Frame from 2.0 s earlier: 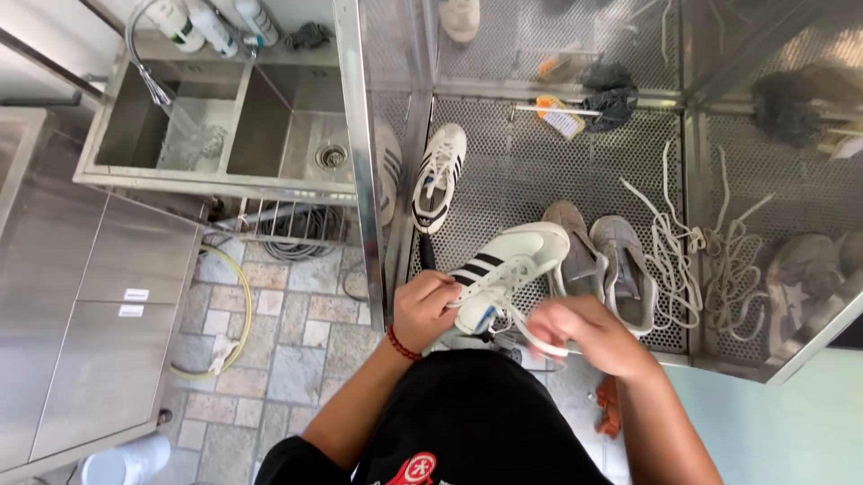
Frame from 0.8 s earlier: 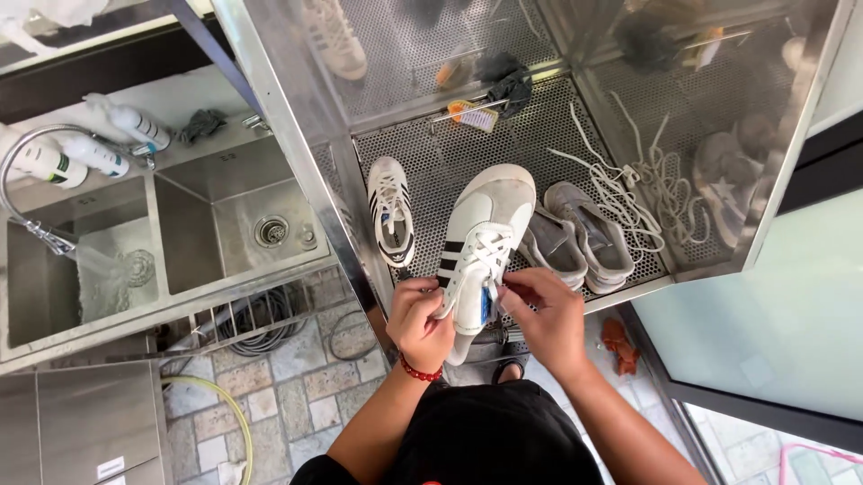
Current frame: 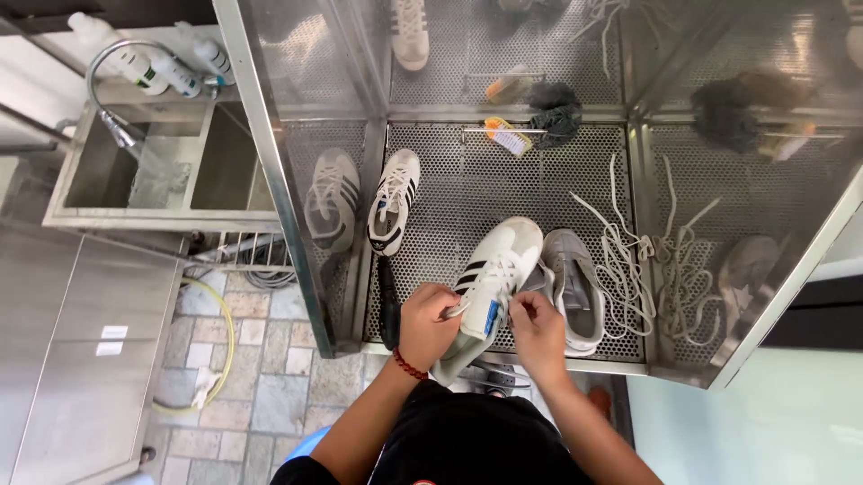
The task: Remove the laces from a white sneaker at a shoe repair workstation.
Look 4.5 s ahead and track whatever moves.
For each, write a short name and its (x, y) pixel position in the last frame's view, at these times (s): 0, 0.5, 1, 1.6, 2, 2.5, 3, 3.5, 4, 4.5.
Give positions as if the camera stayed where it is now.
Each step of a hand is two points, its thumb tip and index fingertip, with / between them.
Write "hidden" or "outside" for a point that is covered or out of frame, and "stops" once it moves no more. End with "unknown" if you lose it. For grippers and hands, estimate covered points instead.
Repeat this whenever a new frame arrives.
white sneaker with black stripes: (491, 290) (489, 299) (462, 299) (426, 340) (226, 400) (120, 353) (101, 290) (146, 245) (98, 247) (131, 250)
white shoelace: (502, 280) (499, 283) (473, 277) (462, 335) (253, 391) (77, 355) (51, 287) (175, 263) (162, 276) (142, 255)
left hand: (463, 307)/(455, 300) (459, 315)/(455, 308) (427, 316)/(421, 311) (368, 376)/(361, 372) (174, 451)/(160, 453) (79, 399)/(72, 400) (78, 325)/(69, 324) (110, 278)/(97, 275) (65, 290)/(34, 291) (124, 304)/(91, 309)
right hand: (507, 308)/(504, 310) (514, 315)/(514, 297) (499, 291)/(499, 262) (539, 325)/(515, 291) (329, 371)/(309, 337) (162, 323)/(154, 307) (119, 253)/(106, 230) (239, 294)/(239, 271) (234, 330)/(235, 310) (157, 276)/(156, 261)

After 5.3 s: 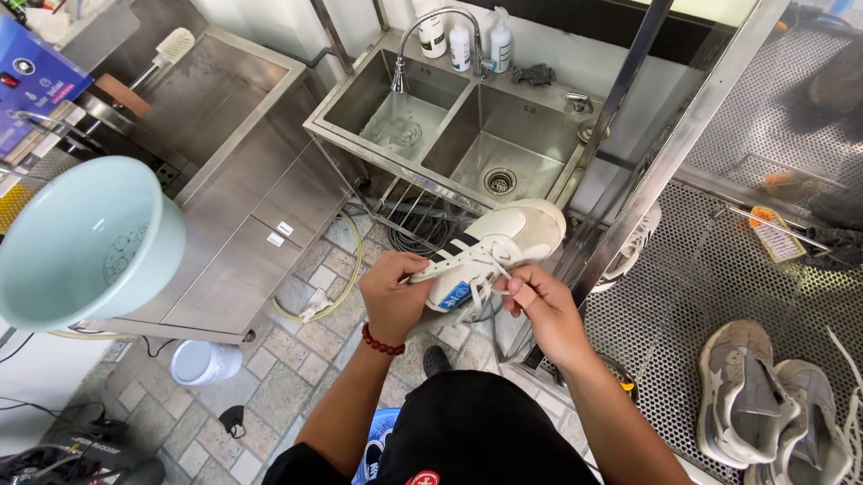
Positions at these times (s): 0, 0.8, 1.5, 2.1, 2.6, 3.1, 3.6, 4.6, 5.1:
white sneaker with black stripes: (485, 256) (448, 256) (463, 244) (448, 253) (447, 232) (436, 219) (449, 236) (471, 189) (468, 200)
white shoelace: (491, 273) (524, 295) (470, 260) (447, 256) (445, 231) (444, 227) (509, 224) (476, 200) (471, 214)
left hand: (429, 266)/(424, 263) (381, 240)/(381, 233) (409, 257)/(415, 247) (396, 268)/(395, 262) (391, 246)/(396, 233) (402, 239)/(405, 227) (406, 243)/(406, 238) (423, 224)/(415, 221) (421, 224)/(421, 206)
right hand: (509, 285)/(502, 292) (650, 341)/(642, 329) (484, 299)/(490, 262) (477, 257)/(477, 237) (477, 246)/(478, 242) (441, 236)/(448, 214) (665, 199)/(665, 219) (472, 215)/(481, 211) (470, 235)/(476, 233)

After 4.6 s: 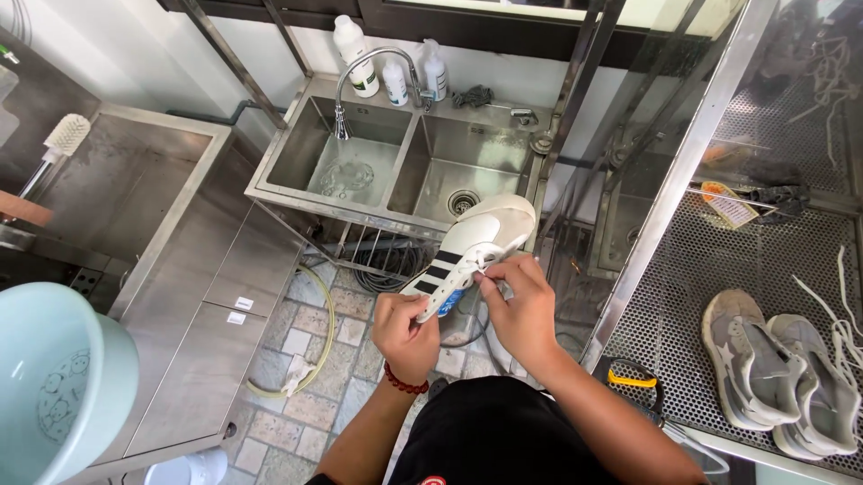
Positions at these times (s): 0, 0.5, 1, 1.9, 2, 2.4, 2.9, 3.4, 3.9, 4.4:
white sneaker with black stripes: (472, 253) (470, 265) (471, 264) (470, 271) (470, 268) (478, 270) (476, 273) (478, 274) (483, 279) (488, 279)
white shoelace: (481, 265) (480, 281) (473, 276) (481, 284) (486, 281) (487, 277) (479, 285) (482, 291) (487, 295) (488, 299)
left hand: (428, 299)/(423, 302) (426, 299)/(425, 283) (425, 301)/(421, 286) (411, 284)/(414, 266) (419, 290)/(419, 272) (427, 307)/(425, 293) (426, 313)/(421, 300) (430, 313)/(426, 302) (437, 316)/(436, 306) (442, 315)/(436, 306)
right hand: (481, 281)/(490, 276) (484, 303)/(490, 299) (498, 294)/(500, 288) (486, 308)/(495, 310) (500, 301)/(500, 304) (500, 295)/(506, 279) (504, 295)/(506, 284) (497, 311)/(501, 298) (501, 304)/(505, 296) (497, 316)/(505, 306)

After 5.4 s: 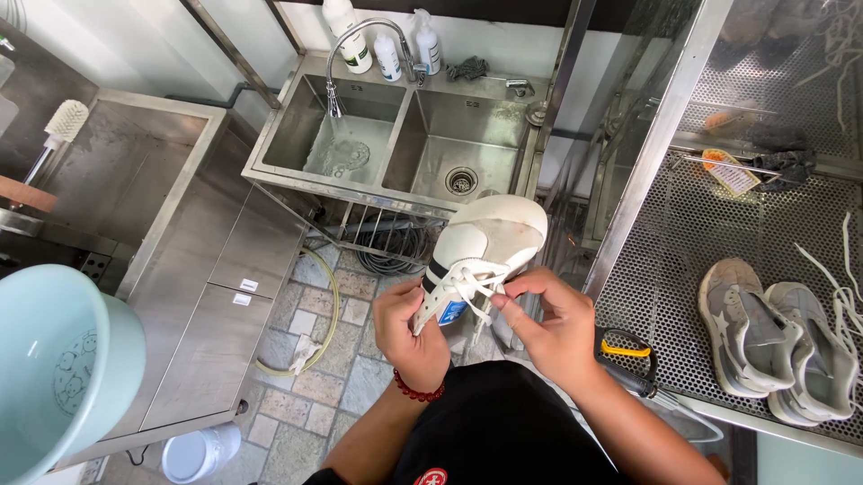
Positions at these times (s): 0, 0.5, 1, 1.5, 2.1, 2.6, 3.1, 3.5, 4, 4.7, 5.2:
white sneaker with black stripes: (477, 256) (476, 270) (470, 285) (477, 274) (477, 247) (481, 245) (471, 306) (470, 321) (472, 331) (416, 334) (272, 259)
white shoelace: (477, 287) (488, 295) (496, 313) (506, 293) (503, 256) (492, 250) (494, 299) (486, 310) (486, 311) (422, 315) (301, 262)
left hand: (427, 295)/(420, 294) (434, 311)/(431, 318) (456, 332)/(459, 341) (465, 327)/(464, 332) (461, 300)/(460, 296) (467, 295)/(454, 286) (431, 348)/(416, 216) (439, 348)/(444, 266) (449, 350)/(445, 276) (393, 339)/(381, 282) (253, 279)/(247, 236)
right hand: (501, 303)/(507, 293) (511, 300)/(514, 285) (506, 304)/(520, 283) (514, 291)/(527, 277) (516, 263)/(525, 253) (502, 267)/(518, 244) (517, 281)/(525, 272) (500, 312)/(501, 302) (494, 309)/(496, 302) (424, 303)/(427, 300) (336, 235)/(333, 230)

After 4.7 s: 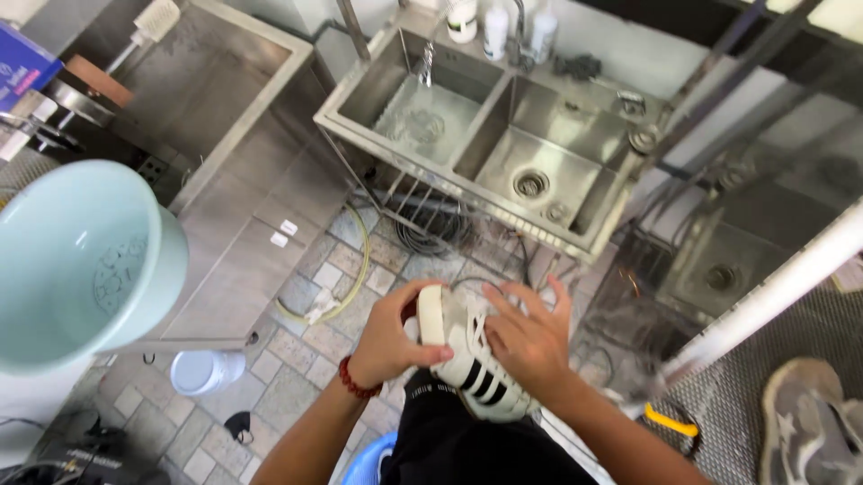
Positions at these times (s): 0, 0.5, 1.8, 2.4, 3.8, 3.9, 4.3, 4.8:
white sneaker with black stripes: (472, 353) (336, 230) (315, 103) (294, 114) (353, 410) (337, 428) (317, 419) (296, 407)
white shoelace: (481, 334) (360, 235) (321, 93) (304, 97) (390, 440) (383, 450) (368, 439) (328, 411)
left hand: (449, 353)/(444, 286) (314, 247)/(313, 198) (274, 97)/(296, 85) (261, 82)/(320, 76) (327, 433)/(398, 393) (312, 443)/(388, 402) (292, 440)/(361, 392) (255, 424)/(329, 382)
right hand: (486, 321)/(492, 321) (401, 217)/(399, 211) (388, 102)/(382, 92) (319, 113)/(315, 96) (376, 450)/(391, 432) (367, 468)/(380, 444) (352, 448)/(364, 430) (315, 430)/(315, 418)

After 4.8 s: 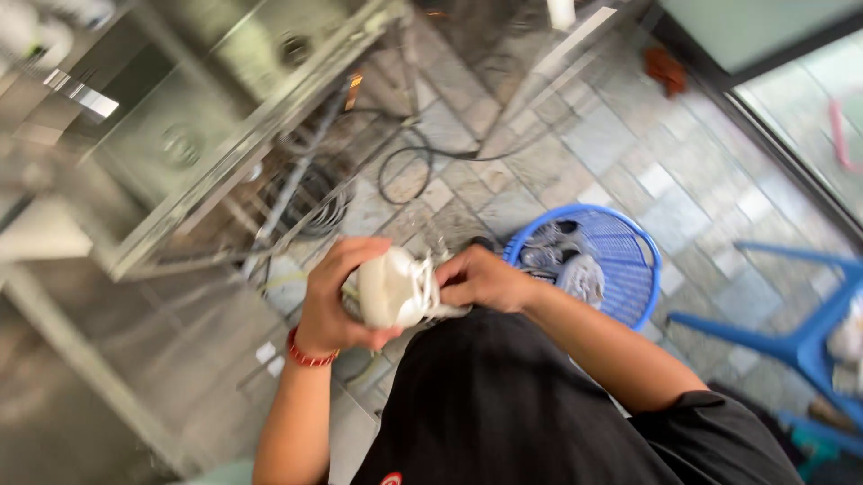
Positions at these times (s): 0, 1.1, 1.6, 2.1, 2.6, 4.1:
white sneaker with black stripes: (399, 288) (721, 77) outside outside outside outside
white shoelace: (427, 286) (627, 128) (760, 43) outside outside outside
left hand: (405, 332)/(383, 249) (685, 148)/(753, 52) (815, 57)/outside outside outside outside
right hand: (441, 300)/(431, 300) (623, 154)/(617, 158) (777, 59)/(765, 69) outside outside outside

